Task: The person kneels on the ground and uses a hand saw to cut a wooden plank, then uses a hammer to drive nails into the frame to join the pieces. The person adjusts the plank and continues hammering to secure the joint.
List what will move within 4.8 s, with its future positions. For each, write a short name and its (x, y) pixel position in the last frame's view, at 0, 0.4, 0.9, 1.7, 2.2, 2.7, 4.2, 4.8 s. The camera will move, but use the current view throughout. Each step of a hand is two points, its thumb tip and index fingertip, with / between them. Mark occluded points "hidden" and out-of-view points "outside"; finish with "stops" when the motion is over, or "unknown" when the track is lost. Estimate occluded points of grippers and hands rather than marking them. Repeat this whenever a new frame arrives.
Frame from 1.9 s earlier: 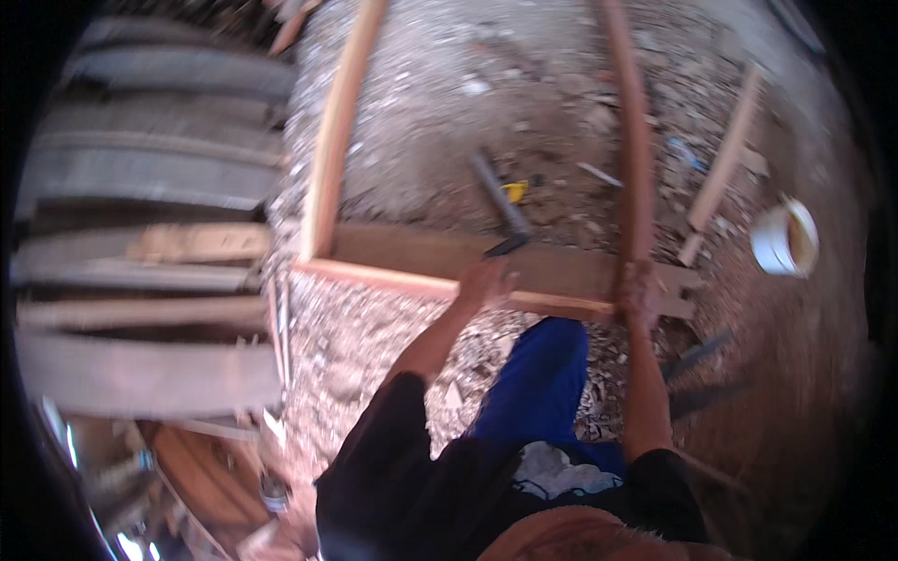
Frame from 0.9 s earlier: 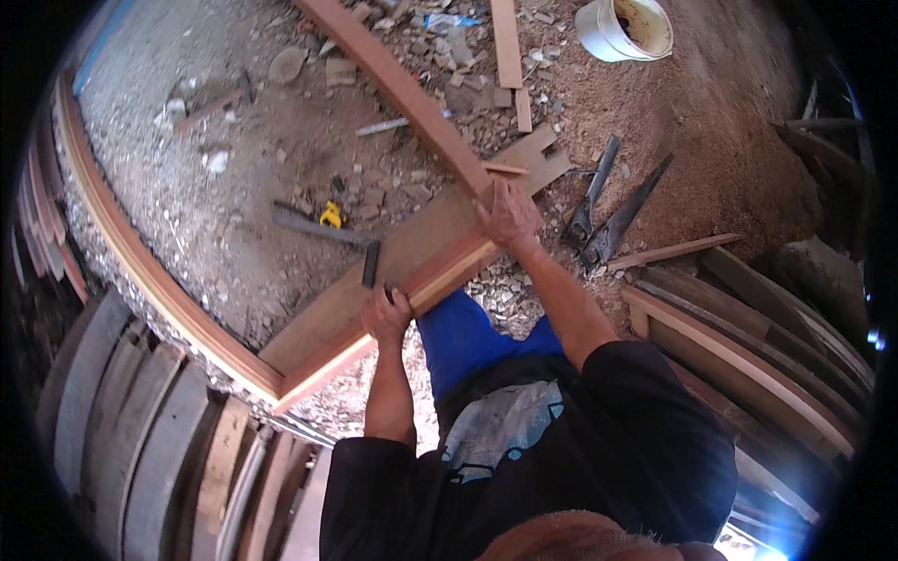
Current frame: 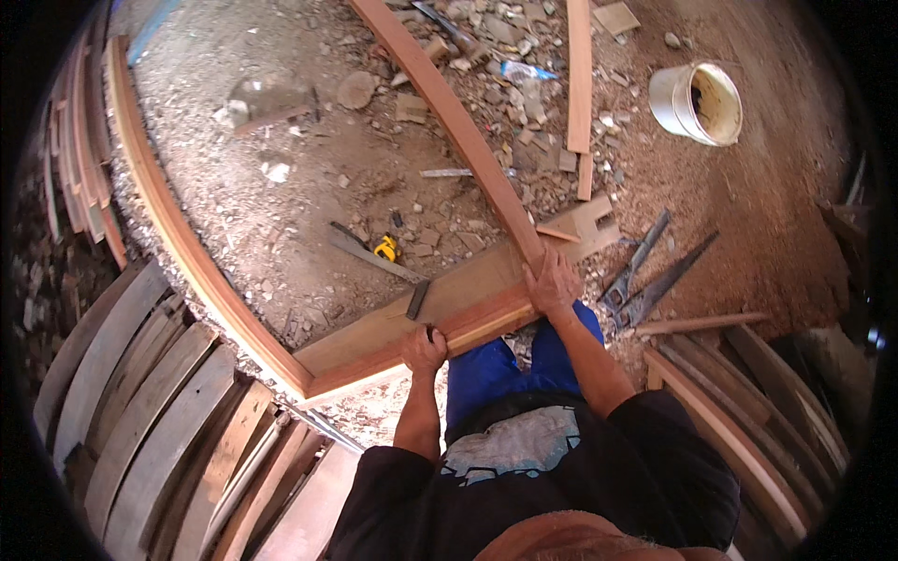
long reddish wooden beam: (438, 98) (413, 56) (417, 55) (480, 164) (473, 161) (468, 151) stops
wooden-handled chisel: (452, 31) (452, 31) (448, 33) (538, 140) (587, 218) (564, 207) (559, 362) (519, 398)
left hand: (436, 331)/(430, 329) (493, 152)/(450, 156) (487, 158)/(441, 158) (484, 131)/(428, 136) (473, 124)/(417, 124) (509, 187)/(489, 161) (577, 343)/(567, 336) (537, 377)/(526, 365)
right hand: (526, 268)/(548, 243) (525, 271)/(544, 243) (467, 67)/(454, 51) (515, 119)/(521, 115) (594, 247)/(600, 233) (563, 236)/(577, 223) (600, 369)/(604, 368) (578, 385)/(587, 373)

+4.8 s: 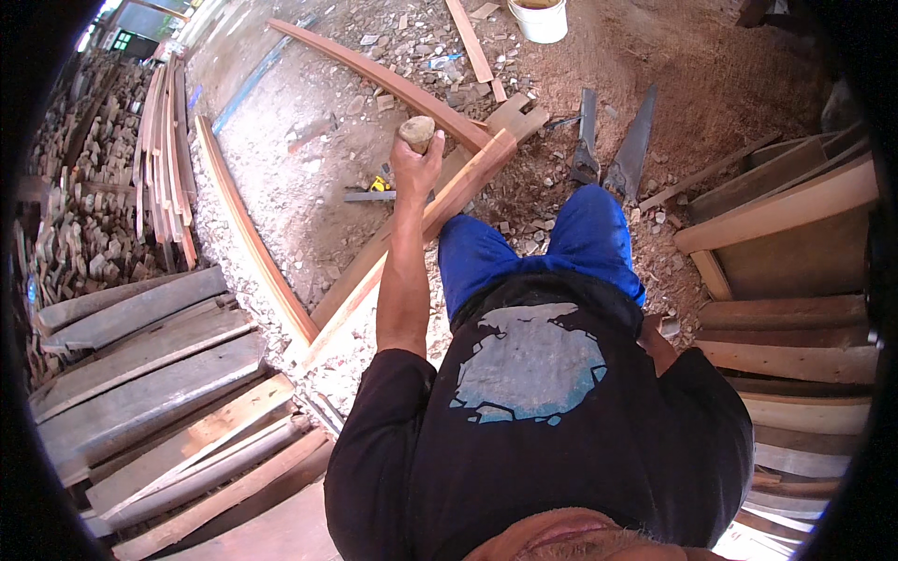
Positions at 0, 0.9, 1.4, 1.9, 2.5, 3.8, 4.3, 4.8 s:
wooden-handled chisel: (417, 136) (425, 202) (432, 192) (418, 229) (418, 229) hidden hidden hidden
small narrow hand saw: (585, 137) (585, 137) (585, 137) (585, 137) (618, 128) (537, 171) (533, 164) (516, 154)
left hand: (439, 133)/(423, 123) (439, 202)/(434, 192) (434, 196)/(422, 184) (487, 151)/(468, 161) (490, 152)/(464, 157) (495, 159)/(485, 143) (493, 159)/(481, 143) (494, 163)/(485, 151)
right hand: (635, 342)/(643, 328) (665, 357)/(672, 355) (683, 305)/(686, 309) (566, 185)/(574, 169) (609, 151)/(617, 137) (568, 201)/(562, 183) (558, 184)/(554, 169) (549, 179)/(545, 167)

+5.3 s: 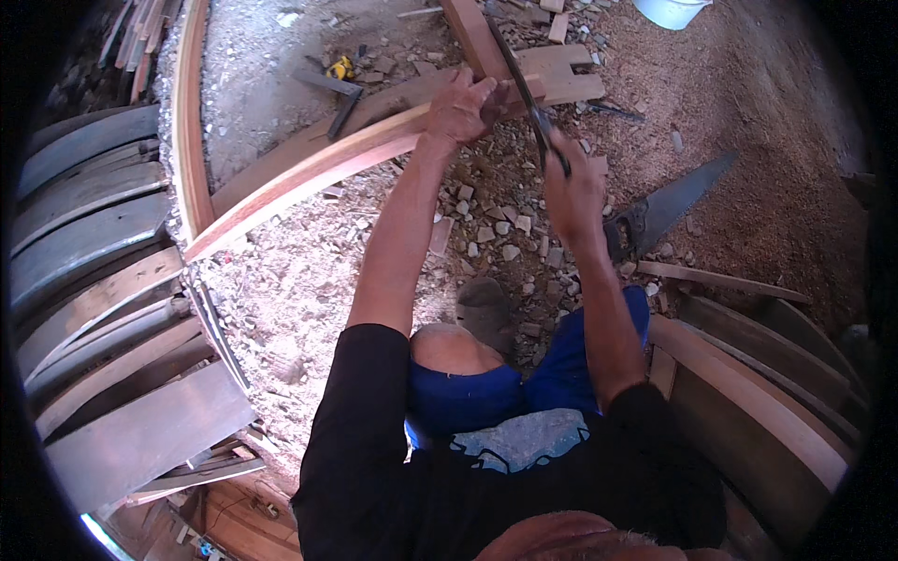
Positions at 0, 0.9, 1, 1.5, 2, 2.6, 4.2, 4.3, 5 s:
small narrow hand saw: (530, 105) (540, 122) (554, 156) (557, 153) (545, 123) (568, 237) (675, 103) stops
left hand: (499, 106)/(493, 88) (499, 106)/(493, 89) (503, 105)/(498, 85) (503, 102)/(500, 81) (499, 106)/(496, 85) (501, 111)/(498, 84) (491, 103)/(482, 62) stops
right hand: (553, 156)/(559, 134) (560, 182)/(567, 158) (568, 219)/(575, 191) (571, 215)/(576, 188) (558, 186)/(563, 163) (592, 307)/(596, 286) (618, 369)/(613, 366) (615, 370)/(610, 368) (630, 365)/(624, 363)

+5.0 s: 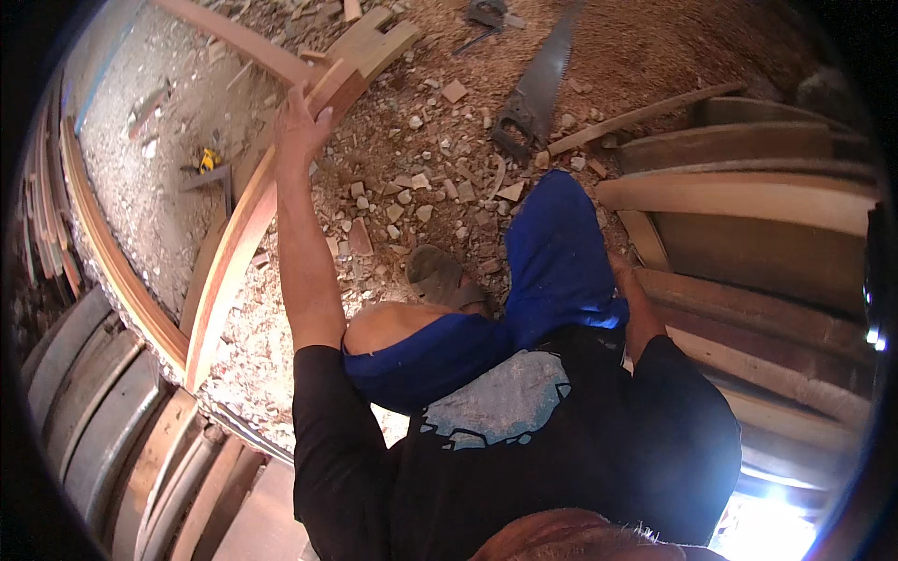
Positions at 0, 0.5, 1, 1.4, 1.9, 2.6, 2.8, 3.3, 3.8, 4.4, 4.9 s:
wooden-handled chisel: hidden hidden hidden hidden hidden (251, 189) (251, 189) (251, 189) (251, 189) (267, 179) (230, 39)
hatchet with dark handle: hidden hidden (579, 391) (579, 391) (565, 388) hidden hidden hidden hidden (626, 223) outside
left hand: (329, 109)/(302, 83) (337, 109)/(303, 90) (328, 101)/(293, 84) (337, 101)/(300, 83) (332, 116)/(291, 90) (335, 127)/(301, 119) (342, 132)/(309, 128) (350, 136)/(320, 131) (346, 130)/(314, 121) (277, 193)/(267, 181) (260, 40)/(256, 38)
right hand: (612, 246)/(607, 248) (595, 302)/(590, 304) (514, 380)/(507, 381) (547, 357)/(540, 356) (570, 378)/(560, 369) (569, 346)/(558, 341) (580, 338)/(569, 336) (621, 258)/(612, 263) (595, 262)/(588, 264) (617, 227)/(605, 228) outside

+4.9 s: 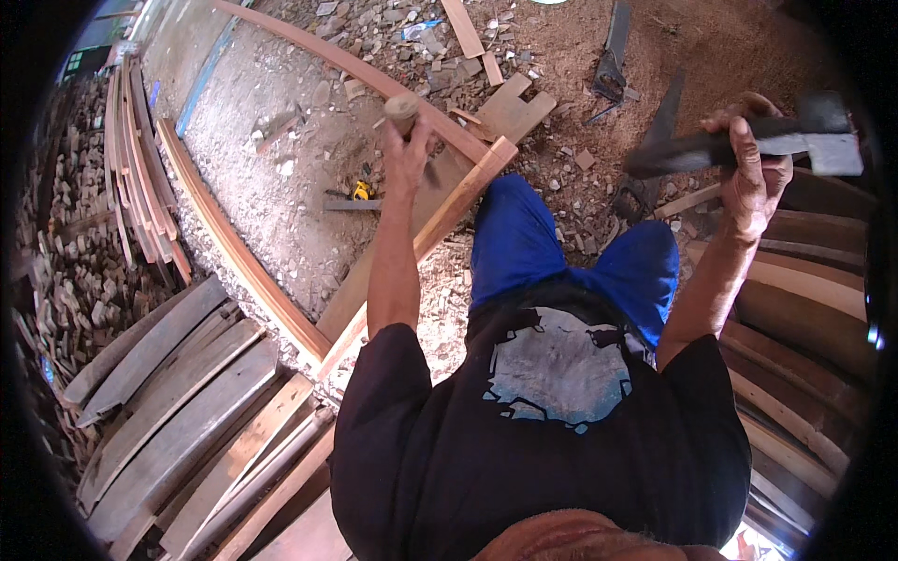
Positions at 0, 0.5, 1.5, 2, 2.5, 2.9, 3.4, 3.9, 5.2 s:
wooden-handled chisel: (407, 123) (494, 80) (536, 88) (509, 77) (540, 84) (534, 89) (522, 89) (528, 93) (489, 109)
hatchet with dark handle: (758, 142) (756, 157) (722, 43) (711, 93) (719, 74) (726, 90) (644, 104) (738, 97) (667, 136)
left hand: (427, 121)/(418, 113) (513, 77)/(503, 71) (553, 104)/(543, 85) (531, 79)/(524, 75) (557, 95)/(549, 81) (551, 103)/(541, 88) (536, 98)/(530, 86) (545, 106)/(539, 94) (512, 112)/(502, 104)
right hand: (739, 122)/(744, 98) (766, 127)/(758, 110) (699, 46)/(690, 50) (677, 76)/(676, 67) (751, 54)/(742, 54) (702, 53)/(704, 57) (603, 107)/(612, 111) (749, 61)/(746, 69) (620, 136)/(630, 128)

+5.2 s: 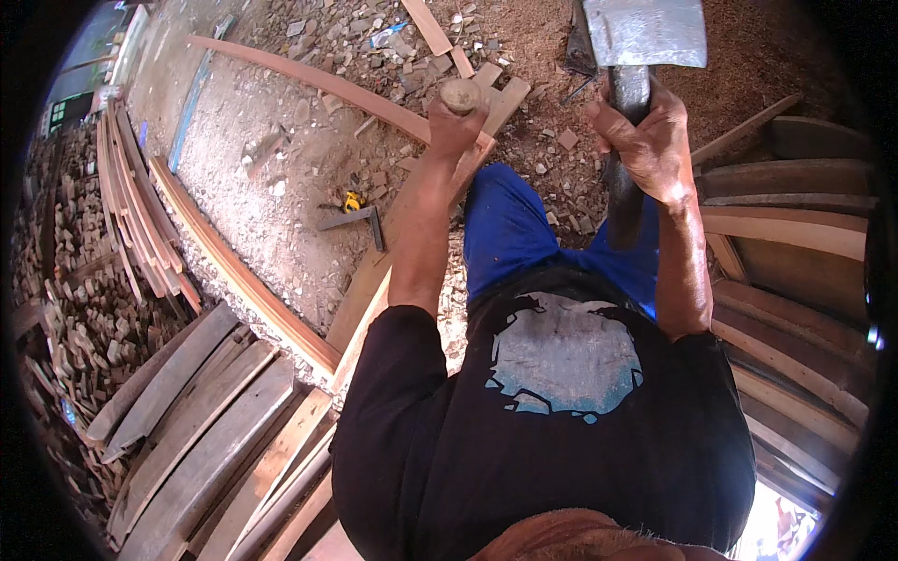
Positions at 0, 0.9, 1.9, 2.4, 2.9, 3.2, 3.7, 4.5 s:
wooden-handled chisel: (460, 100) (455, 117) (450, 115) (456, 115) (463, 115) (473, 131) (472, 64) (475, 74)
hatchet with dark handle: (633, 95) (717, 83) (729, 83) (524, 111) (740, 107) (529, 110) (657, 88) (722, 66)
left hand: (487, 99)/(476, 93) (483, 113)/(473, 109) (476, 109)/(469, 110) (486, 98)/(473, 84) (491, 112)/(478, 107) (502, 118)/(485, 102) (502, 50)/(490, 54) (505, 75)/(492, 67)
right hand: (587, 105)/(598, 95) (679, 33)/(687, 27) (741, 25)/(741, 17) (518, 150)/(518, 125) (713, 46)/(717, 65) (542, 140)/(549, 122) (612, 94)/(620, 87) (709, 24)/(709, 24)

